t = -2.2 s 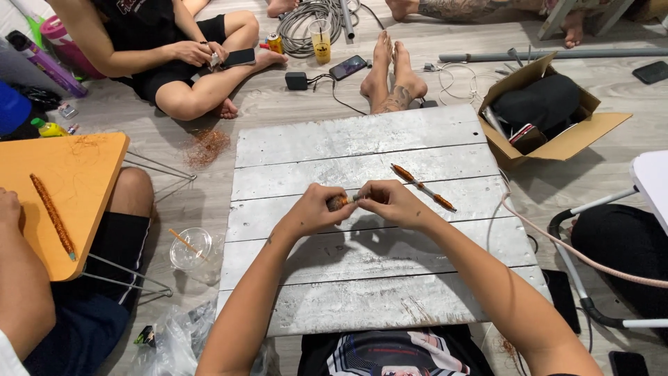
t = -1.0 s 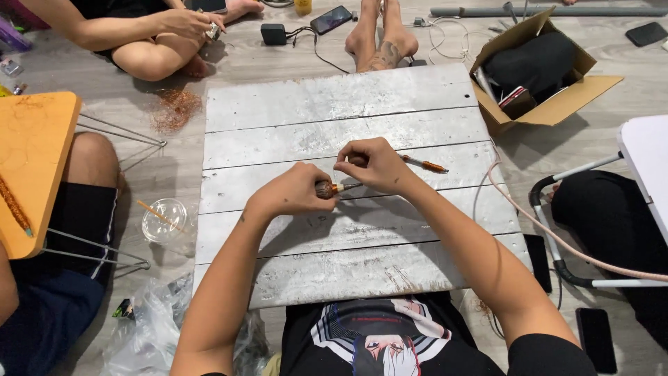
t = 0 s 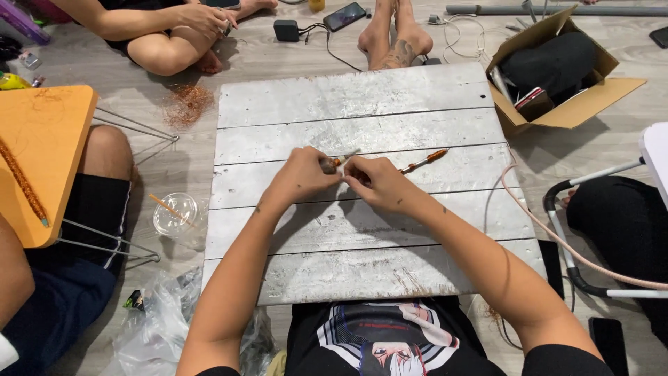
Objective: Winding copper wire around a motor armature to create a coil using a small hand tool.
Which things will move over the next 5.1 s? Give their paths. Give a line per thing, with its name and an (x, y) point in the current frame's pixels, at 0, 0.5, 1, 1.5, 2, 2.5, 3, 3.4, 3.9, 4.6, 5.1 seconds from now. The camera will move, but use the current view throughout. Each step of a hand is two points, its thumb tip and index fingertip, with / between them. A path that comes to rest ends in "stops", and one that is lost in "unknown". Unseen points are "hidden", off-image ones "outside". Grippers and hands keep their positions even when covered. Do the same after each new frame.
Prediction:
small motor armature with copper windings and metal shaft: (335, 162) (345, 197) (327, 158) (345, 196) (327, 164) (341, 188) (322, 155) (284, 124) (185, 122) (3, 92) (287, 130)
pen-like rod wrapped in copper wire: (411, 167) (416, 161) (411, 169) (431, 163) (423, 177) (438, 143) stops
left hand: (342, 180)/(323, 185) (344, 210)/(335, 212) (335, 173)/(321, 179) (350, 207)/(338, 212) (334, 177)/(317, 185) (353, 203)/(329, 208) (337, 163)/(320, 180) (291, 122)/(295, 142) (169, 93)/(191, 115) outside (303, 137)/(295, 151)
right hand: (347, 181)/(348, 180) (352, 173)/(354, 171) (348, 171)/(348, 170) (358, 164)/(360, 163) (349, 175)/(348, 174) (350, 177)/(353, 177) (353, 171)/(356, 173) (358, 160)/(361, 163) (386, 138)/(389, 140) (392, 131)/(399, 130) (354, 152)/(340, 132)

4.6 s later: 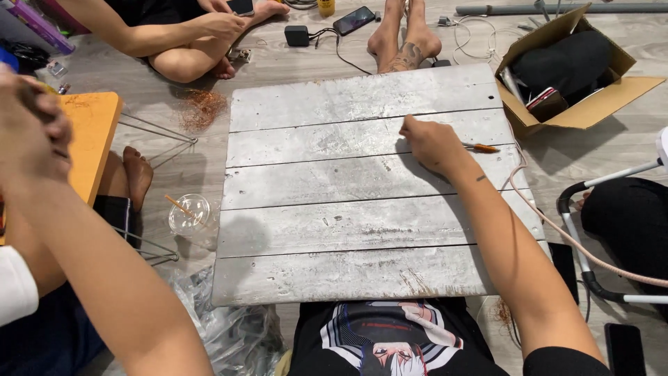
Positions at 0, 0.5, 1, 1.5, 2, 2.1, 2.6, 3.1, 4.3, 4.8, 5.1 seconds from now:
small motor armature with copper windings and metal shaft: (40, 99) (298, 133) (342, 180) (328, 156) (340, 171) (334, 158) (350, 189) (335, 173) (336, 164) (345, 195) (335, 162)
left hand: (3, 74)/(36, 89) (313, 139)/(306, 153) (350, 190)/(337, 197) (336, 170)/(319, 177) (348, 186)/(333, 193) (342, 172)/(326, 183) (352, 204)/(333, 207) (341, 191)/(328, 194) (341, 180)/(330, 186) (346, 212)/(339, 212) (339, 178)/(326, 185)
right hand: (403, 133)/(410, 132) (364, 154)/(351, 135) (349, 170)/(351, 172) (351, 170)/(353, 171) (351, 172)/(348, 174) (351, 179)/(349, 178) (354, 163)/(355, 161) (353, 173)/(349, 171) (349, 178)/(348, 177) (352, 166)/(353, 165) (347, 179)/(347, 178)

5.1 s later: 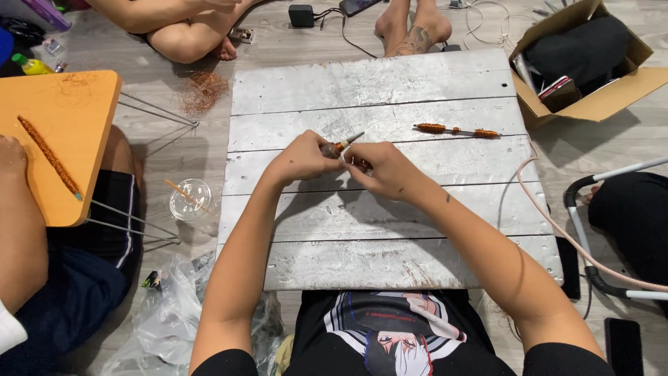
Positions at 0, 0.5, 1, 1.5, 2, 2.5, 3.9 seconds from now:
small motor armature with copper windings and metal shaft: (336, 148) (349, 183) (336, 148) (324, 146) (330, 138) (335, 136) (360, 182)
pen-like rod wrapped in copper wire: (456, 131) (456, 131) (456, 131) (456, 131) (456, 131) (456, 131) (443, 143)
left hand: (341, 165)/(327, 172) (355, 200)/(337, 200) (342, 148)/(339, 162) (335, 149)/(333, 161) (341, 140)/(337, 153) (345, 138)/(340, 152) (365, 191)/(342, 197)
right hand: (349, 166)/(349, 165) (355, 155)/(356, 154) (356, 162)/(354, 160) (301, 111)/(274, 73) (351, 149)/(352, 107) (354, 147)/(350, 148) (368, 160)/(365, 160)

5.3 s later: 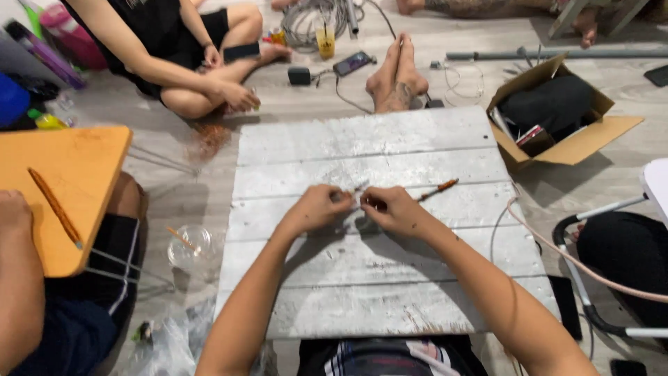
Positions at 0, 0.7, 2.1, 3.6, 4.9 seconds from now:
small motor armature with copper windings and metal shaft: (342, 196) (332, 182) (310, 168) (345, 201) (342, 189)
left hand: (352, 206)/(343, 208) (344, 182)/(334, 193) (319, 167)/(321, 181) (353, 209)/(344, 212) (351, 192)/(344, 199)
right hand: (365, 209)/(365, 208) (374, 205)/(370, 185) (365, 144)/(368, 101) (359, 198)/(357, 199) (361, 200)/(359, 199)

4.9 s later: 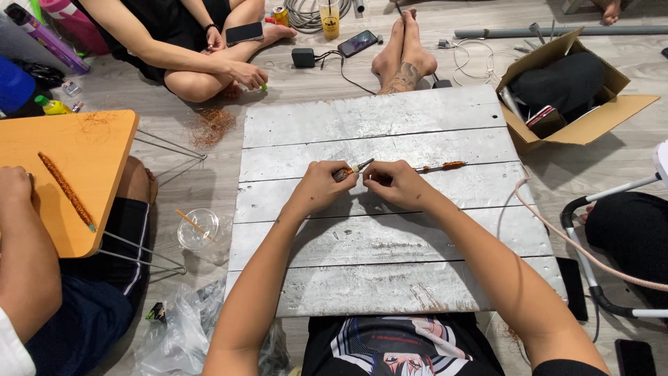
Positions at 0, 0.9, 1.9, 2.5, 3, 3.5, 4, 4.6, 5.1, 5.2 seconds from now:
small motor armature with copper windings and metal shaft: (348, 172) (352, 177) (360, 190) (351, 171) (359, 190) (352, 174) (350, 174) (358, 189) (356, 183) (354, 176)
left hand: (357, 175)/(350, 183) (364, 185)/(352, 184) (367, 201)/(351, 200) (363, 173)/(351, 184) (366, 199)/(350, 197) (365, 181)/(347, 182) (364, 177)/(349, 183) (366, 196)/(358, 201) (364, 190)/(350, 191) (364, 183)/(350, 187)

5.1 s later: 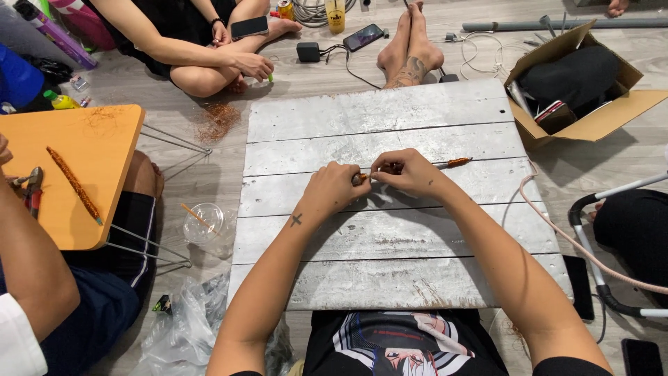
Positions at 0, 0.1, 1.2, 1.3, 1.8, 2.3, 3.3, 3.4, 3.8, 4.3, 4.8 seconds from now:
small motor armature with copper windings and metal shaft: (360, 178) (358, 170) (361, 175) (359, 169) (354, 164) (365, 190) (350, 155) (346, 154) (280, 133) (135, 127) (183, 148)
left hand: (368, 185)/(353, 186) (368, 177)/(354, 181) (369, 181)/(352, 185) (368, 175)/(350, 178) (370, 166)/(353, 176) (376, 199)/(361, 198) (364, 153)/(348, 165) (359, 152)/(344, 163) (290, 121)/(295, 137) (130, 95)/(146, 113) (199, 128)/(209, 148)
right hand: (375, 176)/(373, 175) (376, 175)/(374, 174) (377, 177)/(374, 177) (377, 175)/(372, 173) (376, 172)/(374, 171) (378, 176)/(376, 176) (379, 174)/(378, 172) (381, 175)/(380, 173) (399, 165)/(398, 162) (418, 149)/(417, 148) (421, 150)/(419, 134)

